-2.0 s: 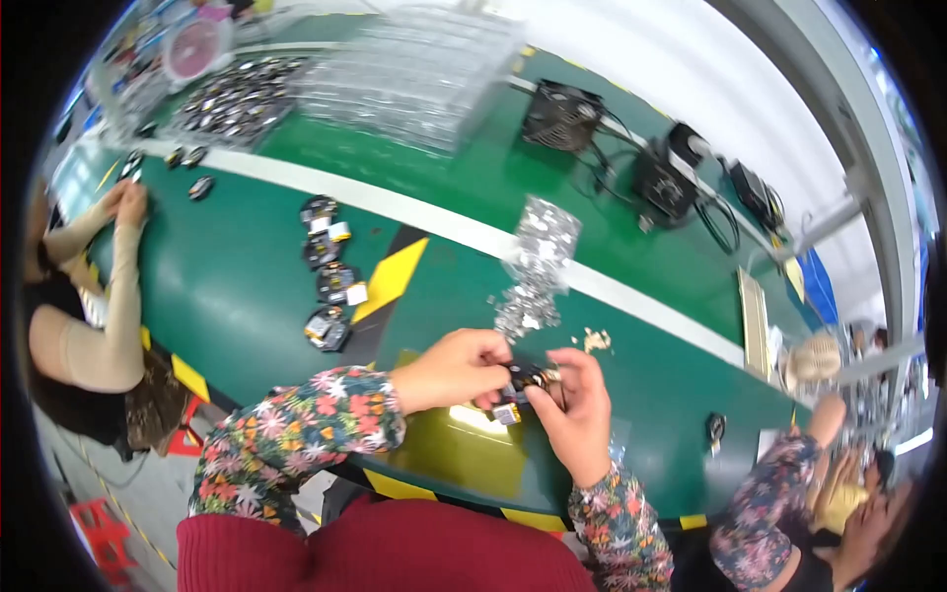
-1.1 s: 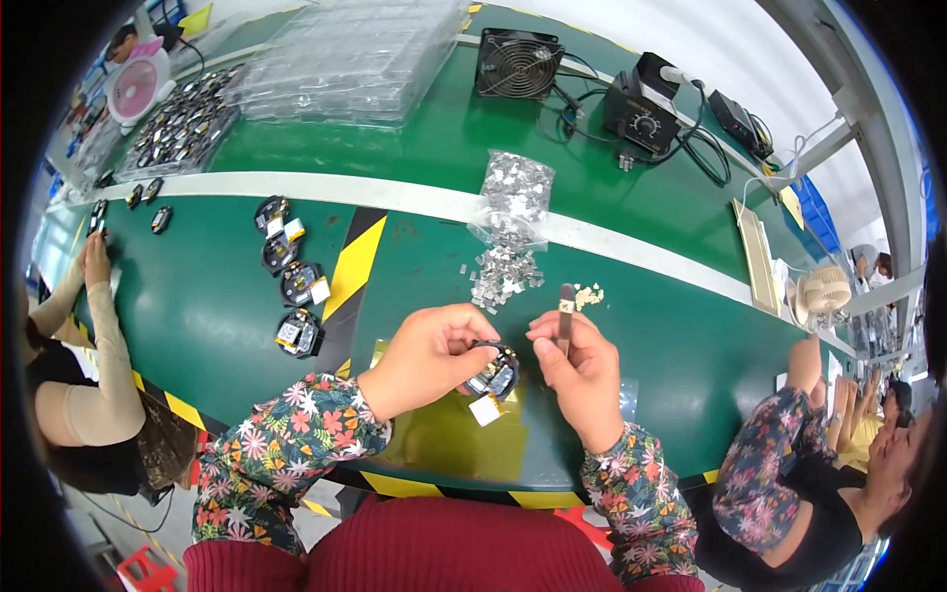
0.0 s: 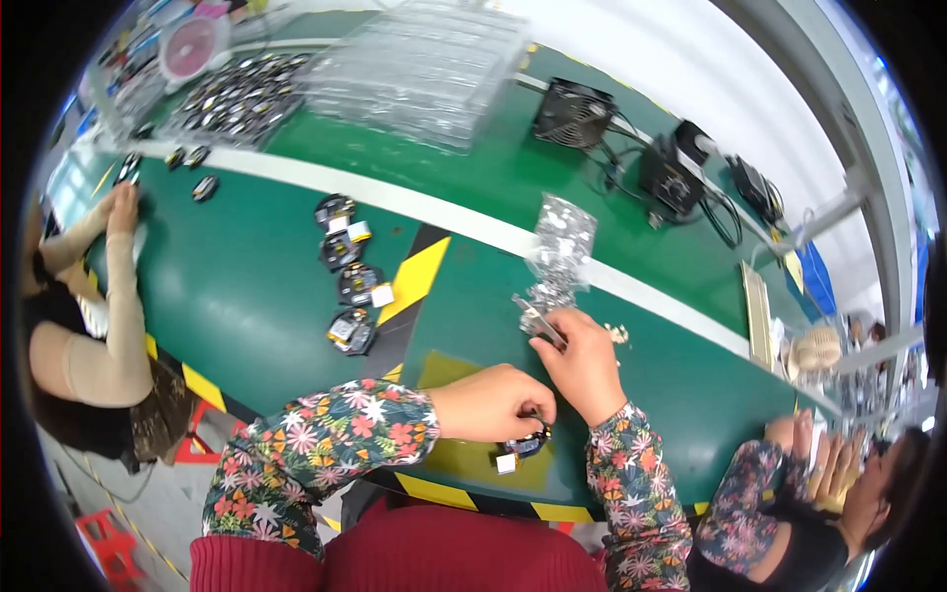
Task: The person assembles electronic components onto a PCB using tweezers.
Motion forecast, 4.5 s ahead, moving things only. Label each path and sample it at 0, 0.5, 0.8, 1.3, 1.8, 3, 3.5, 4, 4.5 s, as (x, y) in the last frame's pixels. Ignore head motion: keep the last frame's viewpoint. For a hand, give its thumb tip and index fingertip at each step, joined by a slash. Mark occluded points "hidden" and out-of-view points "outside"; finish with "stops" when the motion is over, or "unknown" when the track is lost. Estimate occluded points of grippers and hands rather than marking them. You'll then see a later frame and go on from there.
metal tweezers: (540, 321) (560, 316) (569, 311) (582, 307) (570, 312) (556, 356) (549, 366) (564, 350) (648, 316)
round black PCB module with battery: (525, 438) (538, 421) (538, 414) (539, 397) (542, 388) (523, 384) (527, 395) (529, 389) (528, 387)
left hand: (544, 427)/(553, 420) (555, 410)/(561, 407) (555, 403)/(560, 398) (550, 383)/(560, 370) (550, 376)/(558, 364) (535, 373)/(535, 366) (536, 373)/(536, 364) (540, 378)/(536, 372) (536, 379)/(550, 366)
right hand: (546, 343)/(552, 329) (557, 325)/(565, 320) (565, 322)/(571, 320) (572, 323)/(572, 319) (565, 324)/(572, 325) (552, 371)/(554, 363) (551, 371)/(558, 368) (546, 378)/(557, 367) (641, 331)/(618, 337)

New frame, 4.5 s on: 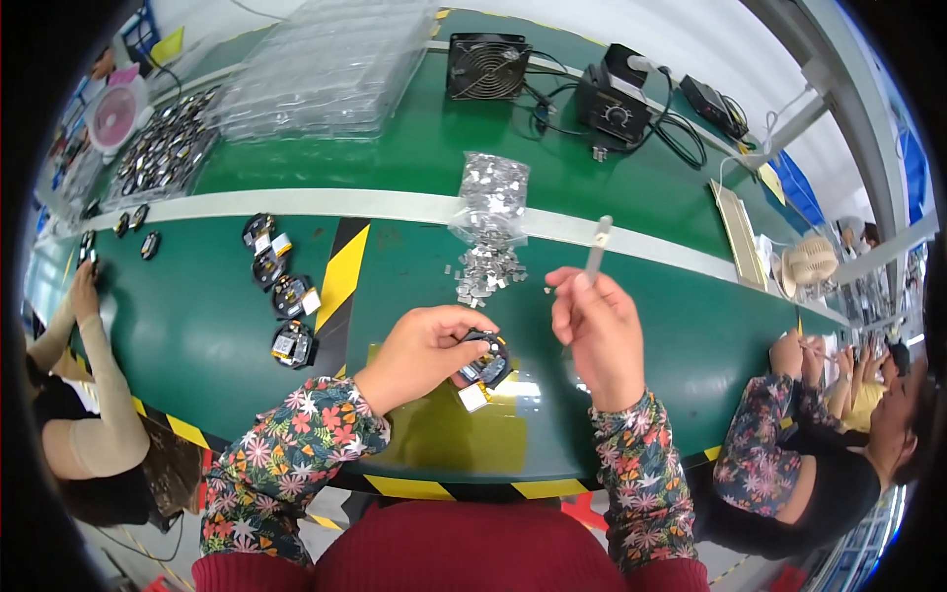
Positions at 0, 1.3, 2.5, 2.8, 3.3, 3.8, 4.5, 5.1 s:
metal tweezers: (595, 258) (591, 429) (576, 383) (582, 381) (591, 379) (485, 450) (497, 441) hidden
round black PCB module with battery: (482, 361) (475, 442) (482, 436) (482, 436) (479, 432) (470, 420) (481, 412) (573, 382)
left hand: (488, 352)/(502, 334) (489, 436)/(506, 426) (484, 432)/(511, 421) (490, 434)/(511, 422) (498, 428)/(508, 421) (487, 402)/(500, 401) (492, 397)/(515, 388) (489, 346)/(499, 316)
right hand: (590, 277)/(566, 288) (571, 427)/(579, 420) (555, 394)/(566, 374) unknown

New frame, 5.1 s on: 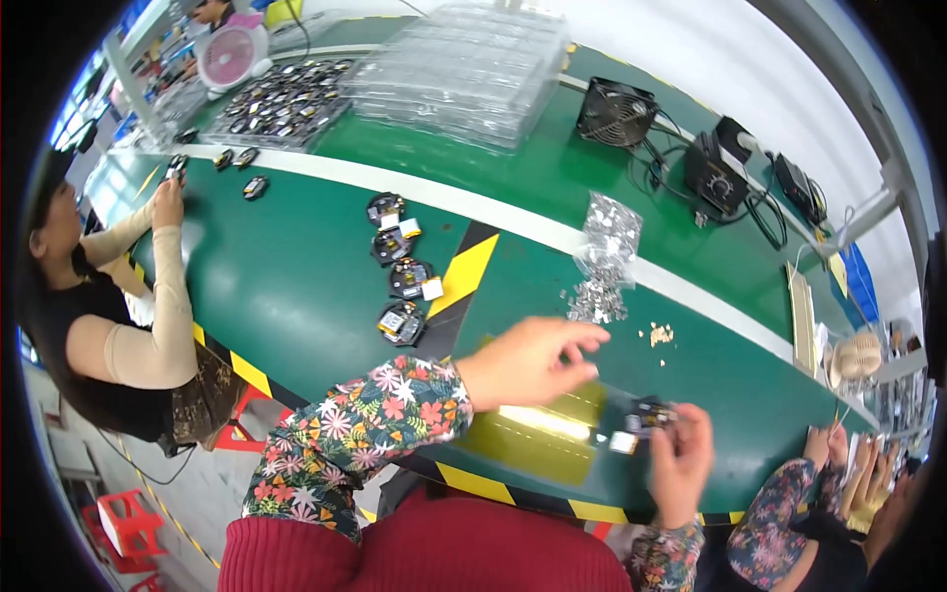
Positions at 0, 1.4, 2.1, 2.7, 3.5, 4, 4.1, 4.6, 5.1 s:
metal tweezers: hidden (628, 362) (641, 364) (600, 375) (600, 383) (600, 386) (600, 387) (587, 393) (581, 395)
round black PCB module with battery: (386, 209) (587, 383) (588, 380) (587, 381) (588, 373) (590, 375) (589, 376) (581, 382) (573, 390)
left hand: (593, 368)/(606, 344) (591, 378)/(611, 358) (589, 373)/(606, 357) (591, 379)/(610, 358) (591, 382)/(613, 354) (589, 385)/(615, 354) (589, 385)/(615, 353) (598, 367)/(606, 357) (593, 369)/(596, 369)
right hand: (667, 435)/(684, 413) (614, 368)/(629, 356) (624, 364)/(631, 355) (618, 378)/(621, 363) (620, 380)/(623, 366) (622, 380)/(624, 367) (621, 381)/(623, 368) (611, 385)/(613, 371) (606, 390)/(608, 379)

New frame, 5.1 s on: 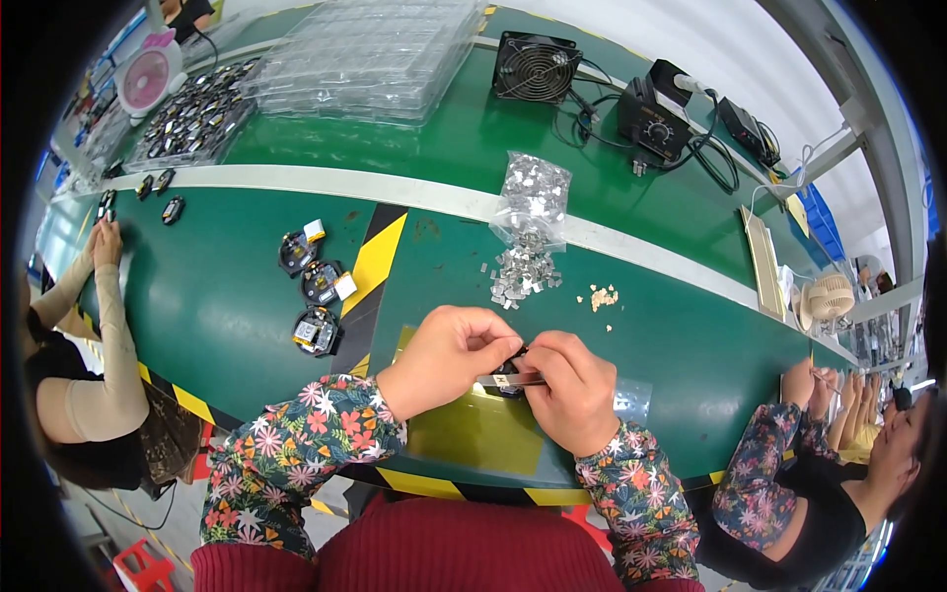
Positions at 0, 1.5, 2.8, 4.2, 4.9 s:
metal tweezers: (513, 379) (558, 262) (559, 323) (549, 333) (552, 313)
left hand: (522, 349)/(526, 348) (526, 376)/(536, 368) (521, 353)/(523, 339) (518, 358)/(519, 349) (514, 362)/(530, 344)
right hand: (542, 369)/(540, 359) (574, 284)/(576, 270) (537, 348)/(541, 341) (527, 357)/(543, 352) (534, 355)/(542, 346)

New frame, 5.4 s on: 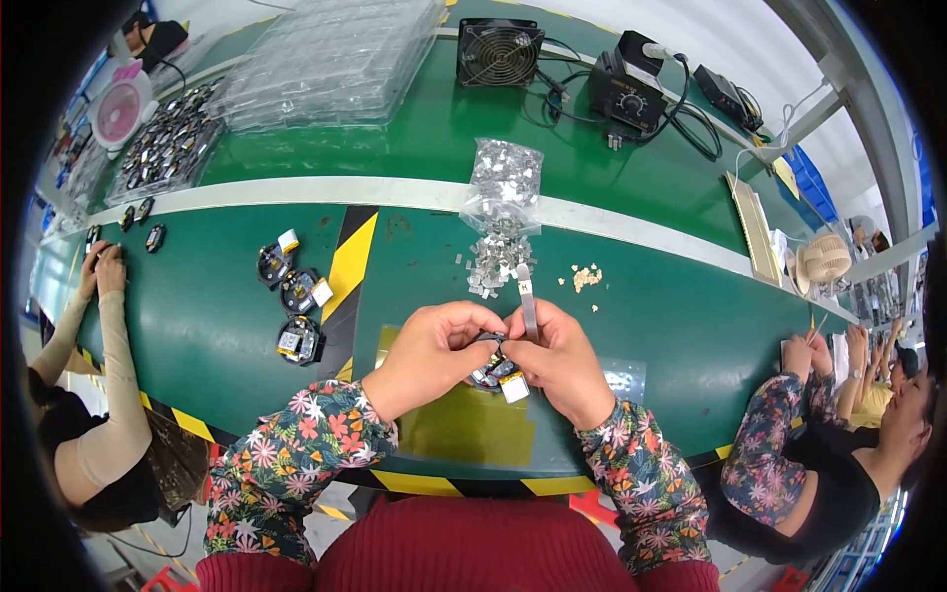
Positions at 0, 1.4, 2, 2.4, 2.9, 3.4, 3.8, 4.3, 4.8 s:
metal tweezers: (528, 303) (652, 320) (593, 325) (590, 331) (578, 333) (575, 350) (578, 361) (582, 357) (604, 338)
round black PCB module with battery: (491, 364) (489, 349) (498, 360) (495, 363) (498, 368) (495, 363) (499, 358) (506, 353) (507, 353)
left hand: (496, 351)/(510, 335) (497, 341)/(512, 322) (501, 344)/(516, 332) (502, 345)/(517, 335) (507, 344)/(519, 333) (507, 338)/(512, 338) (507, 337)/(519, 333) (514, 332)/(525, 328) (518, 328)/(527, 327)
right hand: (512, 345)/(522, 336) (685, 300)/(643, 316) (587, 324)/(570, 307) (580, 330)/(564, 312) (572, 332)/(562, 319) (556, 343)/(551, 334) (556, 355)/(541, 343) (560, 350)/(546, 336) (604, 331)/(598, 320)

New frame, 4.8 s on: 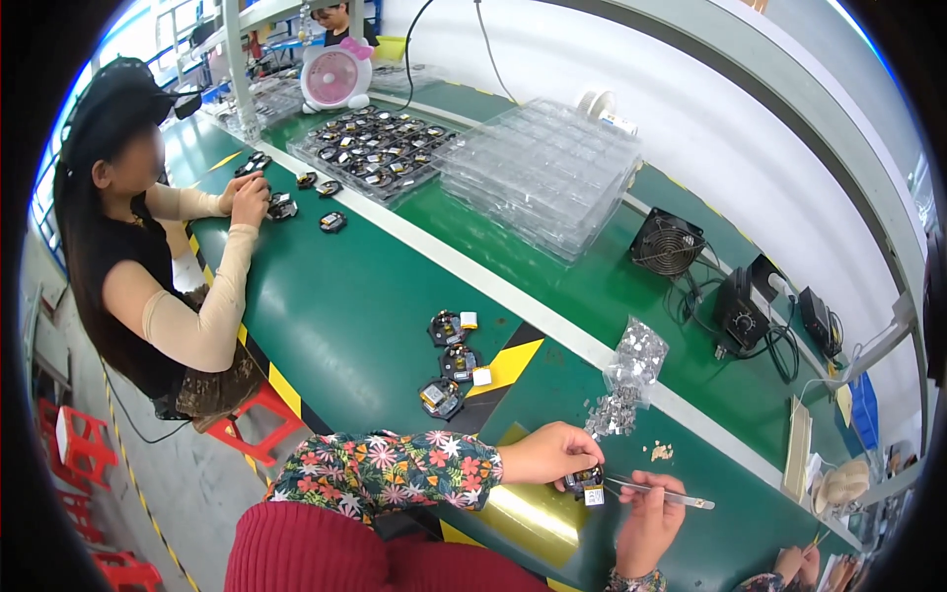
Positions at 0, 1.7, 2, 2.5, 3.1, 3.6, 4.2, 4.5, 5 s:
metal tweezers: (660, 493) (702, 486) (654, 492) (664, 491) (663, 494) (664, 493) (723, 497) (717, 523) (667, 547)
round black PCB module with battery: (583, 478) (579, 511) stops
left hand: (602, 463)/(605, 466) (602, 504)/(608, 502) (602, 507)/(610, 503) (602, 508)/(608, 504) (601, 508)/(609, 504) stops
right hand: (663, 487)/(661, 479) (713, 485)/(713, 474) (664, 490)/(661, 478) (671, 490)/(671, 477) (667, 493)/(668, 482) (666, 491)/(668, 478) (732, 493)/(735, 481) (725, 528)/(729, 510) (673, 543)/(675, 531)

